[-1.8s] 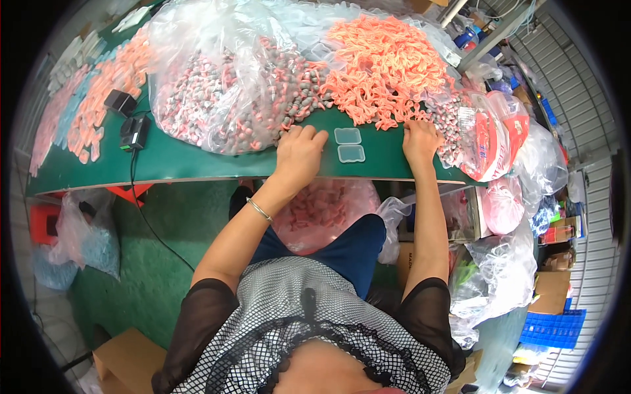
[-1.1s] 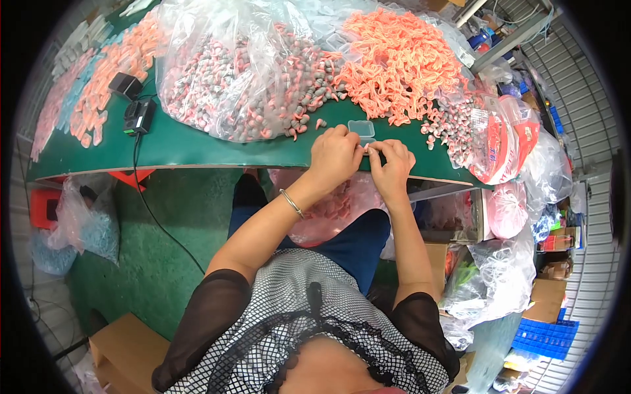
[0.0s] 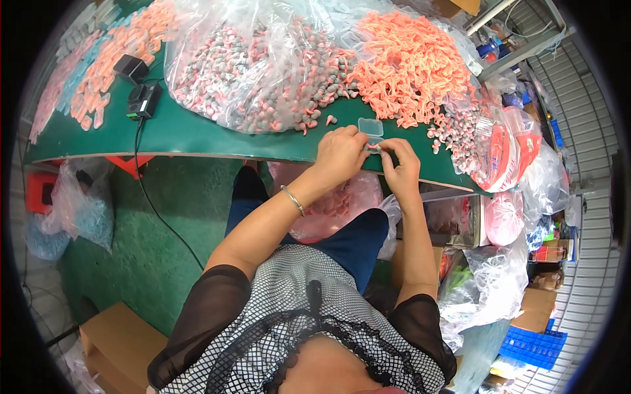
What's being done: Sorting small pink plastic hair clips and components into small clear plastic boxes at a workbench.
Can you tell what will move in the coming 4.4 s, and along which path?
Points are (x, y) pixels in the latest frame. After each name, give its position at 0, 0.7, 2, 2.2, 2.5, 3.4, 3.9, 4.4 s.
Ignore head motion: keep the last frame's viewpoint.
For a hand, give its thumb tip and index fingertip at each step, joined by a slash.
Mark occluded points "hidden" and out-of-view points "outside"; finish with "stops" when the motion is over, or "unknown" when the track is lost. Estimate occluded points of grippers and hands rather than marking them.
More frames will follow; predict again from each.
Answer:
small clear plastic box: (371, 134) (371, 134) (367, 144) (367, 142) (368, 144) (371, 157) hidden hidden
small clear plastic box: hidden hidden hidden hidden hidden hidden (400, 101) (377, 126)
left hand: (365, 154)/(363, 144) (367, 153)/(365, 142) (358, 160)/(359, 132) (356, 160)/(361, 138) (357, 160)/(363, 141) (365, 160)/(357, 152) (362, 209)/(360, 196) (330, 128)/(333, 121)
right hand: (380, 153)/(381, 146) (387, 144)/(386, 139) (379, 149)/(379, 143) (380, 150)/(378, 145) (381, 136)/(380, 128) (386, 130)/(385, 123) (403, 100)/(402, 99) (385, 141)/(386, 137)

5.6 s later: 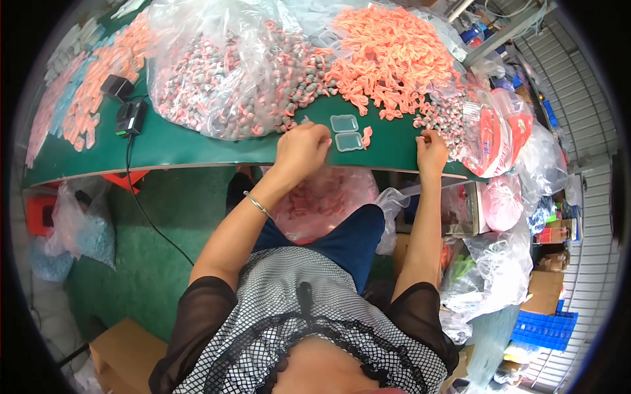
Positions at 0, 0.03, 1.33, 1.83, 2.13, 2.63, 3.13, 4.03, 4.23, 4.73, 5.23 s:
small clear plastic box: (346, 133) (346, 133) (350, 134) (350, 133) (351, 134) (350, 133) (353, 135) (354, 142) (359, 171) hidden hidden
pink plastic clip: (367, 137) (367, 137) (370, 139) (355, 131) (351, 135) (348, 140) (350, 139) hidden hidden hidden hidden
left hand: (327, 142)/(324, 138) (327, 141)/(324, 138) (346, 150)/(344, 130) (345, 153)/(344, 129) (348, 152)/(345, 129) (346, 155)/(344, 133) (346, 154)/(343, 116) (347, 149)/(342, 140) (348, 180)/(343, 169) (339, 205)/(344, 197) (310, 132)/(312, 124)
right hand: (417, 138)/(420, 134) (413, 138)/(417, 134) (377, 138)/(375, 132) (370, 130)/(369, 125) (361, 138)/(356, 133) (363, 140)/(360, 135) (362, 128)/(363, 118) (354, 149)/(354, 137) (365, 121)/(362, 114) (341, 59)/(352, 49) (344, 61)/(352, 55)

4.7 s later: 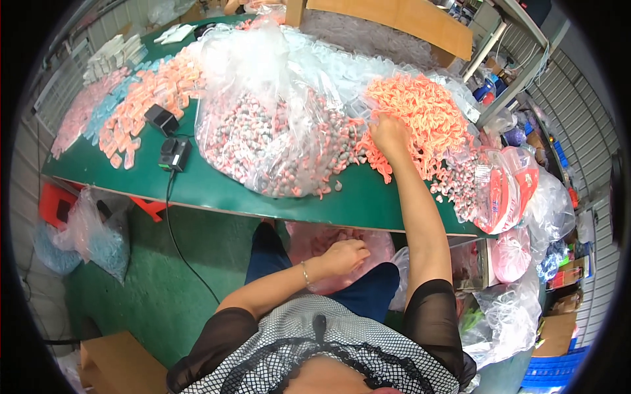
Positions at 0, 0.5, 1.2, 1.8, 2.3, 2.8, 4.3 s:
small clear plastic box: hidden (376, 120) (371, 195) stops
left hand: (361, 261)/(366, 254) (341, 194)/(343, 187) (342, 189)/(342, 186) (353, 188)/(355, 185) (350, 187)/(348, 187) (364, 200)/(362, 195) (363, 215)/(364, 196)
right hand: (370, 126)/(381, 116) (374, 128)/(380, 122) (383, 208)/(379, 201) (377, 216)/(379, 209) (440, 199)/(442, 195) (387, 208)/(391, 202) (379, 205)/(380, 199)

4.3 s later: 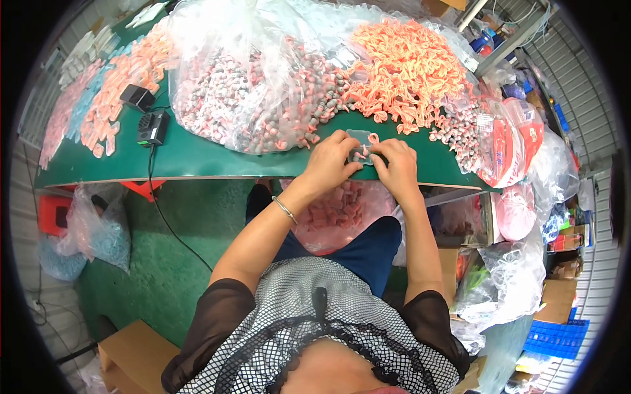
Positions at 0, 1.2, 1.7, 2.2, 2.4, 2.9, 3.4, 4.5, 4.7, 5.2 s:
small clear plastic box: (360, 146) (364, 147) (361, 146) (363, 148) (363, 155) (364, 152) (365, 154) (348, 220) (335, 225) hidden
pink plastic clip: (373, 140) (377, 139) (361, 152) (363, 150) hidden hidden hidden hidden hidden hidden
left hand: (358, 167)/(358, 146) (362, 167)/(360, 145) (360, 166)/(360, 137) (361, 166)/(359, 142) (360, 162)/(359, 139) (361, 155)/(356, 148) (360, 164)/(360, 151) (345, 225)/(349, 215) (335, 228)/(338, 221) (347, 203)/(349, 196)
right hand: (375, 155)/(375, 149) (381, 142)/(386, 144) (367, 152)/(366, 146) (374, 139)/(374, 129) (373, 152)/(373, 142) (370, 148)/(368, 140) (369, 82)/(368, 81) (374, 161)/(377, 156) stops

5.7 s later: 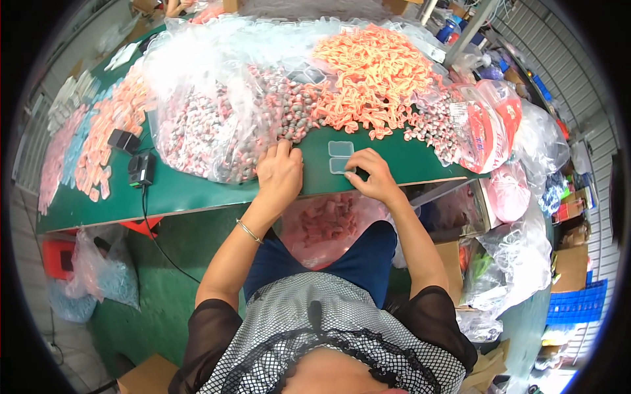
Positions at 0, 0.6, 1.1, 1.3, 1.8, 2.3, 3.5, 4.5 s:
pink plastic clip: hidden hidden hidden hidden hidden (383, 132) (339, 164) (344, 164)
left hand: (299, 162)/(295, 159) (300, 168)/(304, 163) (305, 164)/(304, 162) (321, 162)/(320, 157) (342, 167)/(335, 164) (342, 175)/(338, 155) stops
right hand: (349, 173)/(351, 166) (407, 137)/(405, 133) (409, 131)/(408, 128) (409, 130)/(408, 128) (350, 164)/(352, 160) (388, 135)/(389, 128) (348, 163)/(346, 160) (355, 155)/(354, 146)

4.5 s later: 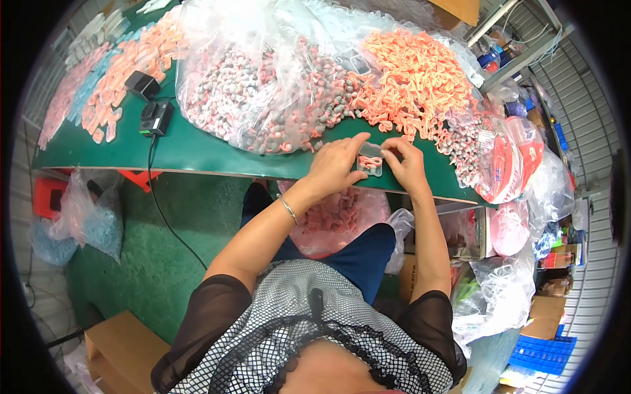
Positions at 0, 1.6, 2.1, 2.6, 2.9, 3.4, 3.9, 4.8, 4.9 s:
small clear plastic box: (370, 160) (369, 164) (373, 202) hidden hidden hidden hidden hidden hidden
small clear plastic box: hidden hidden hidden (387, 127) (365, 155) stops
left hand: (365, 174)/(365, 151) (363, 175)/(366, 156) (364, 211)/(372, 197) (333, 229)/(339, 223) (341, 219)/(347, 214) (319, 148)/(321, 144) (332, 161)/(334, 156) (362, 166)/(360, 159) (363, 169)/(359, 162)
right hand: (381, 154)/(383, 146) (385, 97)/(389, 88) (389, 100)/(393, 93) (390, 133)/(386, 125) (366, 175)/(362, 170) (400, 164)/(398, 158) (444, 149)/(446, 146) (371, 169)/(376, 166) (373, 169)/(377, 166)

